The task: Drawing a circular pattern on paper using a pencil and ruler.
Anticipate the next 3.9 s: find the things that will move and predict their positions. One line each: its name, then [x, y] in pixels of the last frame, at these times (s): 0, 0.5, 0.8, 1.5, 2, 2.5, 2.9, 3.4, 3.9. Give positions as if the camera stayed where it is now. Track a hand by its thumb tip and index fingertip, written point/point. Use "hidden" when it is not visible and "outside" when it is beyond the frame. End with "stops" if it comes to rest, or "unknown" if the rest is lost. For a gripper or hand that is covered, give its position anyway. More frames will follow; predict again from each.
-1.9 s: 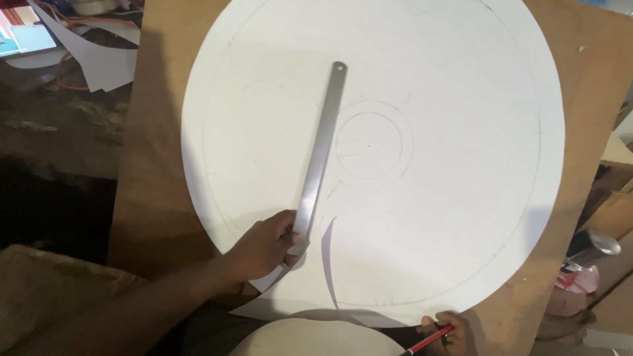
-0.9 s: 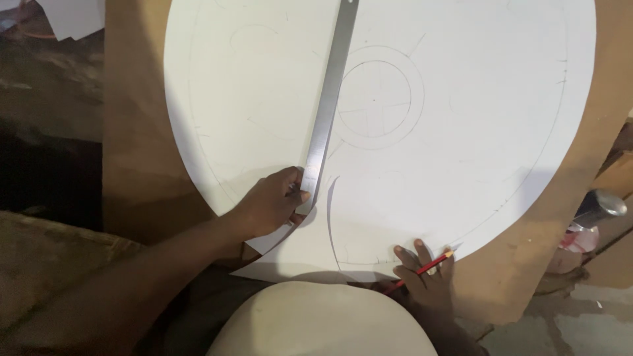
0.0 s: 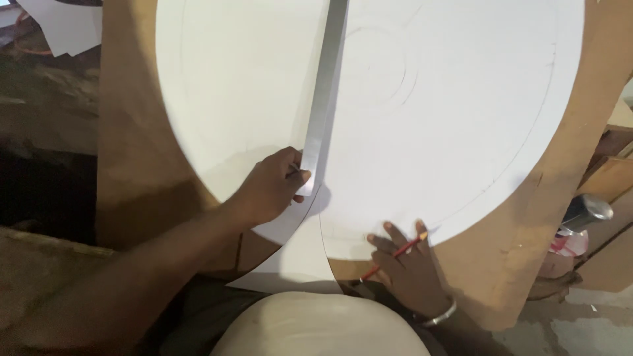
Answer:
steel ruler: [323, 89] [357, 119] [356, 122] [357, 124] [350, 145] [347, 157] [352, 197] [373, 145] [377, 144]
red pencil: [393, 258] [402, 217] [400, 218] [456, 223] [528, 204] [511, 213] [508, 231] [472, 240] [419, 266]
large white paper circle: [370, 69] [407, 14] [406, 11] [407, 12] [400, 10] [399, 12] [374, 59] stops
left hand: [307, 172]/[302, 168] [354, 224]/[339, 165] [347, 211]/[350, 169] [354, 168]/[358, 89] [349, 188]/[352, 110] [347, 198]/[348, 122] [348, 232]/[351, 164] [375, 188]/[369, 108] [379, 186]/[371, 106]
right hand: [374, 270]/[377, 261] [383, 222]/[386, 216] [380, 224]/[385, 216] [435, 214]/[453, 201] [520, 188]/[524, 187] [490, 184]/[500, 171] [488, 205]/[501, 191] [447, 226]/[462, 220] [395, 255]/[398, 258]

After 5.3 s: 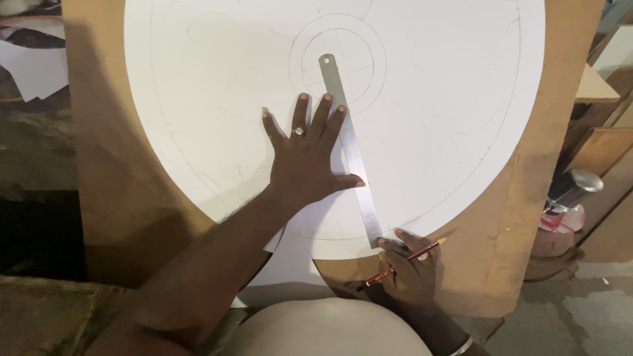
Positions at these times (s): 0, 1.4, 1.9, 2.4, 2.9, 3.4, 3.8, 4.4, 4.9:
red pencil: [403, 264] [401, 265] [402, 264] [405, 263] [430, 282] [419, 290] [414, 289] [391, 229] [372, 161]
right hand: [384, 254]/[385, 255] [384, 254]/[385, 255] [384, 255]/[385, 255] [384, 257]/[387, 256] [407, 264]/[410, 251] [405, 274]/[410, 266] [400, 274]/[404, 265] [378, 219]/[382, 204] [358, 154]/[362, 137]

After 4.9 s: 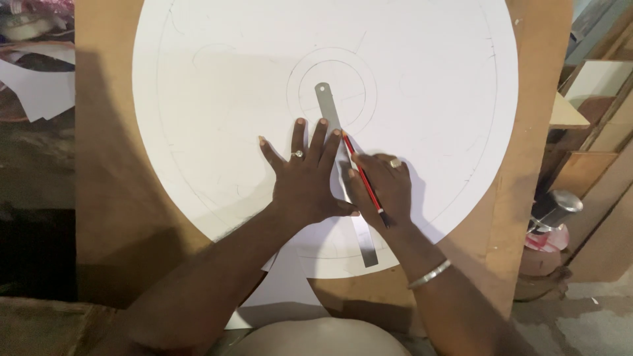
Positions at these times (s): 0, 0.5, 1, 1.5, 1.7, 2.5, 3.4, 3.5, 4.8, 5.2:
steel ruler: [345, 172] [347, 174] [347, 171] [347, 171] [345, 172] [316, 193] [308, 161] [313, 146] [346, 150] [347, 152]
red pencil: [365, 178] [359, 141] [391, 234] [432, 309] [458, 283] [527, 203] [422, 287] [415, 278] [393, 234] [388, 257]
large white paper circle: [331, 93] [331, 93] [331, 93] [331, 93] [331, 93] [331, 93] [363, 119] [360, 105] [336, 68] [336, 68]
left hand: [355, 214]/[334, 133] [352, 215]/[334, 133] [355, 215]/[334, 131] [353, 218]/[335, 133] [352, 219]/[333, 134] [325, 236]/[304, 155] [293, 204]/[322, 121] [299, 191]/[323, 105] [368, 189]/[329, 111] [354, 199]/[334, 116]
right hand: [352, 172]/[356, 156] [345, 133]/[349, 120] [374, 228]/[375, 211] [412, 300]/[413, 284] [443, 268]/[439, 251] [496, 207]/[524, 185] [407, 301]/[410, 285] [401, 290]/[403, 275] [366, 244]/[385, 227] [372, 251]/[380, 251]

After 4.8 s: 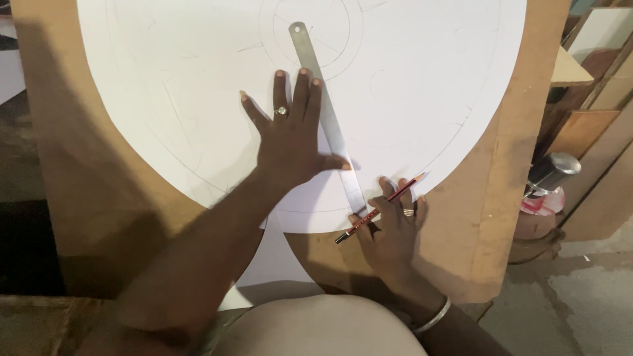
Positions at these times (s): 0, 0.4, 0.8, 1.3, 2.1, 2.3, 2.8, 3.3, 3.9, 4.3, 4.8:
red pencil: [381, 208] [376, 231] [378, 232] [375, 233] [375, 234] [375, 233] [376, 234] [390, 248] [401, 259] [393, 256] [384, 238]
left hand: [353, 163]/[308, 79] [339, 174]/[313, 86] [339, 174]/[312, 85] [340, 173]/[313, 85] [339, 176]/[315, 87] stops
right hand: [354, 220]/[373, 201] [360, 226]/[368, 225] [356, 227]/[368, 227] [357, 228]/[367, 227] [356, 228]/[366, 227] [357, 228]/[367, 227] [357, 227]/[367, 228] [372, 243]/[373, 226] [389, 249]/[388, 234] [378, 246]/[381, 230] [373, 226]/[370, 211]

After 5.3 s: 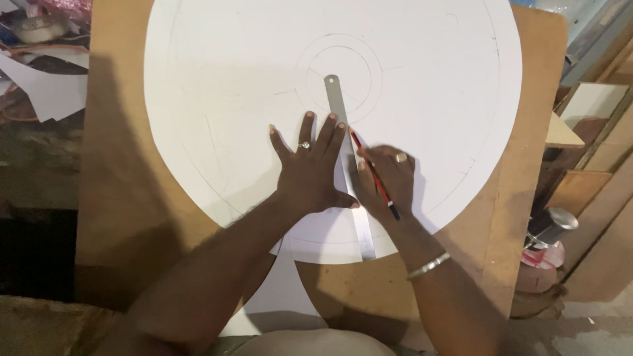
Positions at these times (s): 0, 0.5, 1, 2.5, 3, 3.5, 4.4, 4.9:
steel ruler: [349, 166] [350, 168] [342, 171] [328, 174] [335, 156] [341, 154] [364, 157] [367, 157]
red pencil: [374, 173] [366, 125] [465, 212] [478, 264] [410, 289] [406, 270] [448, 263] [411, 253]
large white paper circle: [339, 79] [339, 79] [339, 79] [375, 93] [383, 103] [367, 81] stops
left hand: [353, 208]/[338, 126] [353, 210]/[338, 126] [348, 212]/[333, 131] [321, 214]/[328, 129] [320, 199]/[342, 116] [338, 198]/[339, 114] [367, 200]/[354, 119] [368, 201]/[360, 119]
right hand: [363, 164]/[361, 151] [352, 116]/[351, 105] [450, 196]/[453, 180] [463, 256]/[459, 244] [389, 288]/[399, 279] [381, 274]/[391, 264] [420, 255]/[441, 244] [386, 252]/[405, 235]

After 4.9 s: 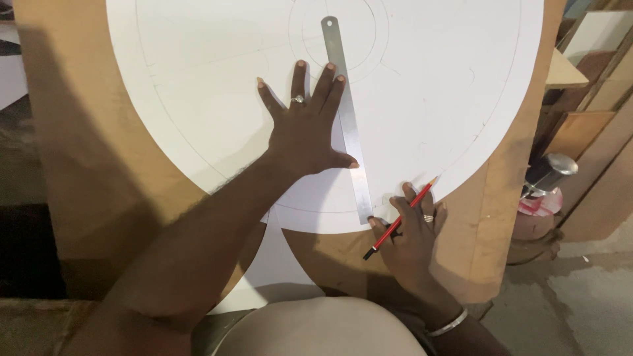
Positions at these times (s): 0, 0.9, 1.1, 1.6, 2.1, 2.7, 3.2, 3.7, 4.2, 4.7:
red pencil: [401, 219] [403, 218] [401, 219] [400, 219] [400, 220] [406, 255] [400, 261] [397, 256] [394, 259] [374, 140]
right hand: [374, 220]/[393, 201] [378, 219]/[398, 199] [377, 219]/[396, 199] [375, 219]/[393, 200] [376, 219]/[394, 201] [390, 242]/[394, 221] [386, 245]/[390, 233] [384, 241]/[388, 228] [380, 243]/[383, 233] [359, 129]/[363, 115]

